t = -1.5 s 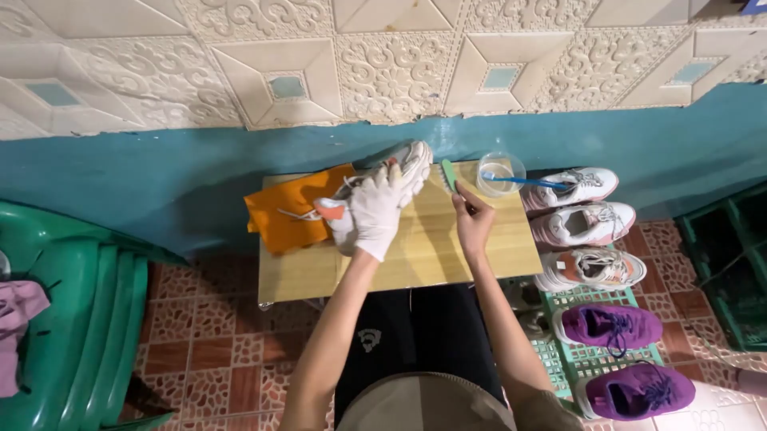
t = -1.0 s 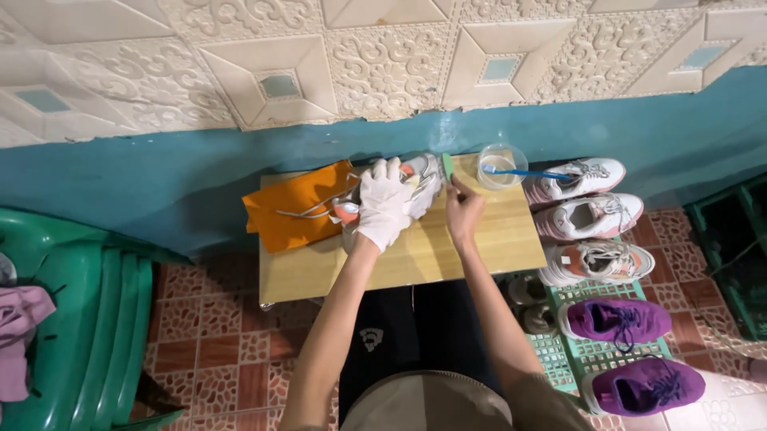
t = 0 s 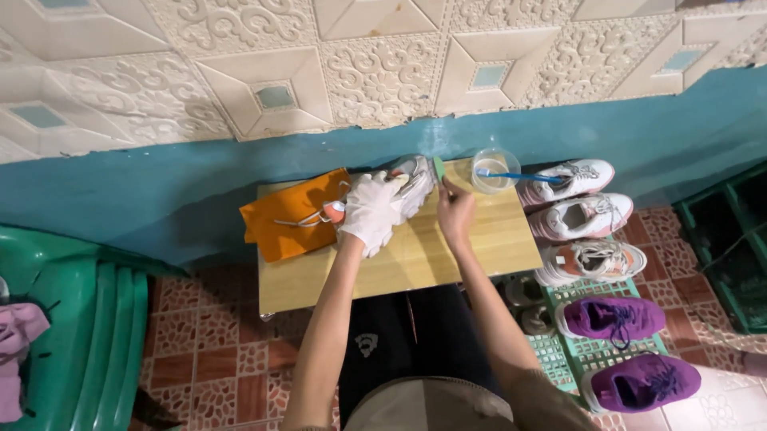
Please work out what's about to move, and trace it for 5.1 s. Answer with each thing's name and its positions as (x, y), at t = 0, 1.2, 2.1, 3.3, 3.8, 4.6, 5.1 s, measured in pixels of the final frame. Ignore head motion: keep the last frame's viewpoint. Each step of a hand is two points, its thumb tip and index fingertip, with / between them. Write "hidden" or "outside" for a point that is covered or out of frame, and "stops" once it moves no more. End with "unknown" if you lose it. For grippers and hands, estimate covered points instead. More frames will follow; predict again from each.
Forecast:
green scrub brush: (442, 181) (441, 179) (441, 190) (449, 190) (438, 198) (422, 196) (407, 198)
left hand: (401, 216)/(404, 181) (333, 267)/(335, 226) (398, 228)/(399, 185) (393, 215)/(389, 191) (390, 217)/(386, 191) (389, 216)/(383, 191) (385, 222)/(382, 192)
right hand: (440, 188)/(441, 177) (441, 183)/(442, 173) (440, 204)/(441, 192) (449, 197)/(450, 185) (447, 208)/(439, 196) (424, 205)/(426, 193) (406, 207)/(410, 197)

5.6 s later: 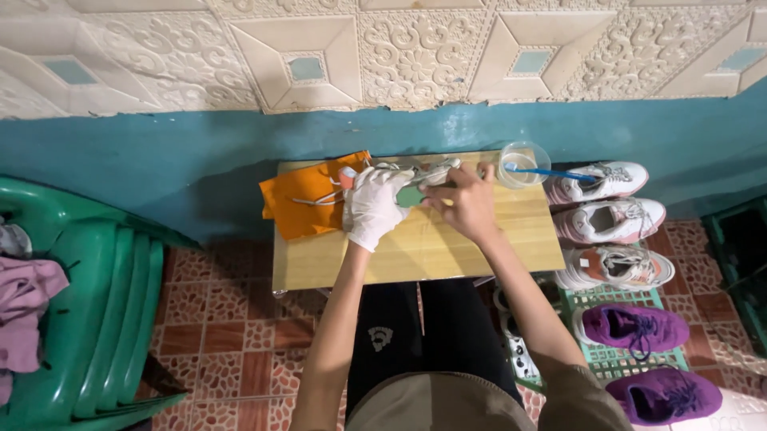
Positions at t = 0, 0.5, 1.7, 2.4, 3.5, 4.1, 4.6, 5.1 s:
green scrub brush: (425, 195) (425, 198) (426, 196) (437, 188) (418, 194) (434, 191) (447, 180) (455, 179)
right hand: (423, 203)/(428, 196) (426, 205)/(428, 197) (423, 204)/(426, 197) (439, 196)/(443, 186) (416, 203)/(418, 193) (436, 197)/(438, 187) (446, 188)/(452, 179) (456, 189)/(459, 178)

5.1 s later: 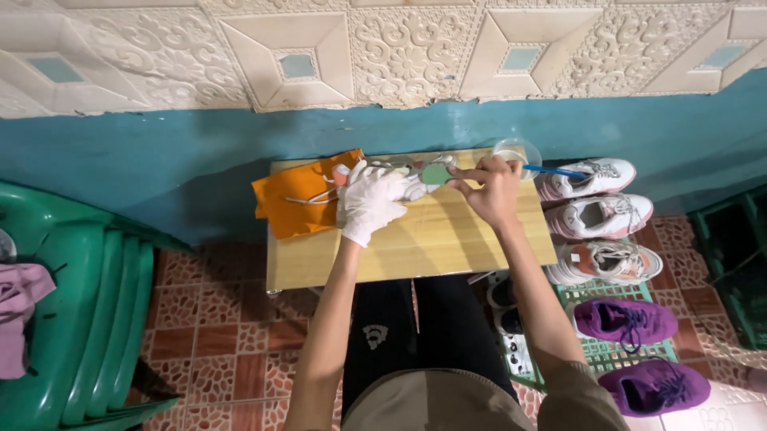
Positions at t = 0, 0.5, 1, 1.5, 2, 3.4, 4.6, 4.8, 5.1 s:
green scrub brush: (449, 175) (448, 173) (448, 173) (456, 175) (448, 183) (461, 179) (426, 201) (451, 187) (428, 201)
left hand: (408, 212)/(401, 178) (404, 208)/(401, 179) (405, 205)/(400, 180) (408, 207)/(404, 179) (410, 205)/(404, 174) (406, 200)/(403, 178) stops
right hand: (450, 185)/(453, 174) (447, 181)/(451, 172) (446, 181)/(450, 174) (455, 181)/(459, 172) (449, 190)/(452, 183) (458, 187)/(465, 177) (425, 209)/(428, 202) (451, 195)/(455, 188) (426, 208)/(431, 202)

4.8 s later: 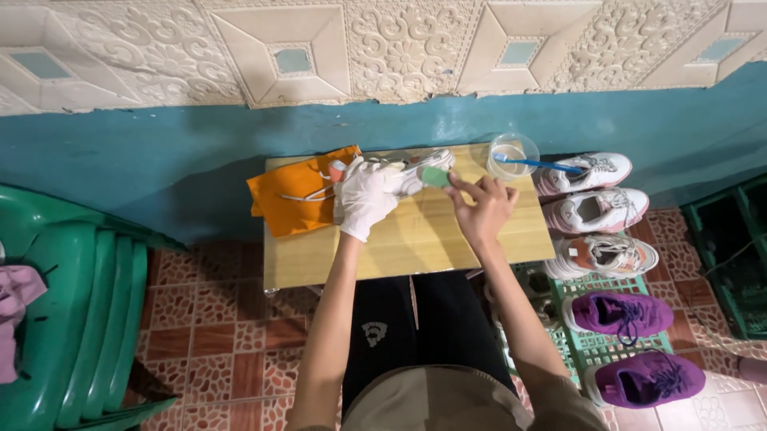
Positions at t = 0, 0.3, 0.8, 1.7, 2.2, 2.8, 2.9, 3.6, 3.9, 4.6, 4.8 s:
green scrub brush: (449, 183) (426, 198) (431, 194) (440, 192) (432, 193) (436, 189) (460, 177) (457, 170) (444, 177) (472, 164) (463, 177)
right hand: (450, 191)/(454, 184) (425, 205)/(429, 198) (431, 203)/(435, 196) (437, 199)/(444, 192) (430, 202)/(435, 193) (436, 194)/(442, 187) (457, 183)/(463, 175) (453, 176)/(461, 168) (439, 184)/(446, 177) (467, 166)/(474, 161) (456, 181)/(464, 175)

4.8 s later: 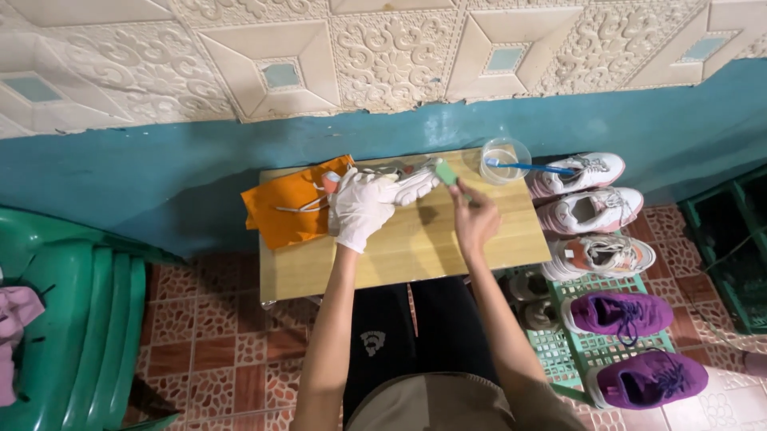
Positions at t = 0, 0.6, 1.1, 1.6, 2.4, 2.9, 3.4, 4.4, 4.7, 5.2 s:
green scrub brush: (454, 183) (460, 187) (463, 172) (460, 174) (419, 207) (418, 208) (423, 208) (425, 201) (452, 183) (447, 182)
right hand: (447, 187)/(455, 180) (454, 193)/(463, 186) (459, 174)/(465, 169) (457, 177)/(465, 171) (417, 215)/(422, 208) (417, 217)/(421, 210) (423, 215)/(427, 209) (425, 209)/(430, 202) (450, 192)/(458, 184) (445, 190)/(452, 184)

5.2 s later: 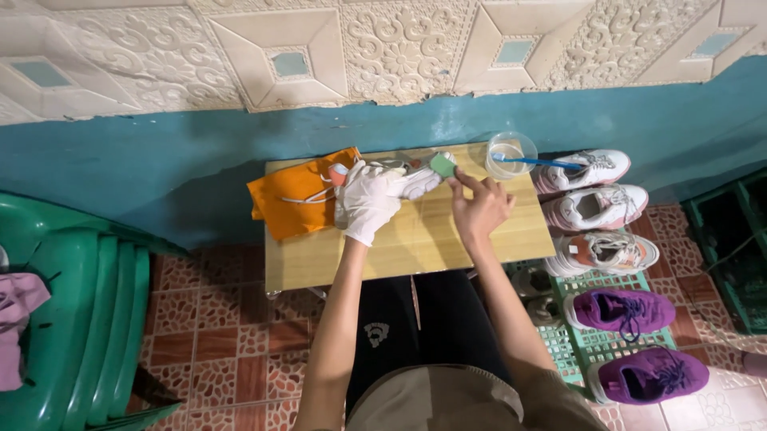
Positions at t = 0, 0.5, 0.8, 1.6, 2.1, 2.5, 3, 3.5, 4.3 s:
green scrub brush: (454, 175) (461, 169) (428, 198) (426, 195) (427, 197) (431, 187) (431, 186) (435, 188) (454, 175)
right hand: (451, 182)/(459, 176) (457, 177)/(465, 170) (428, 205)/(433, 199) (424, 202)/(430, 198) (428, 202)/(432, 198) (431, 194)/(437, 190) (435, 193)/(437, 189) (436, 195)/(438, 188) (452, 183)/(459, 175)

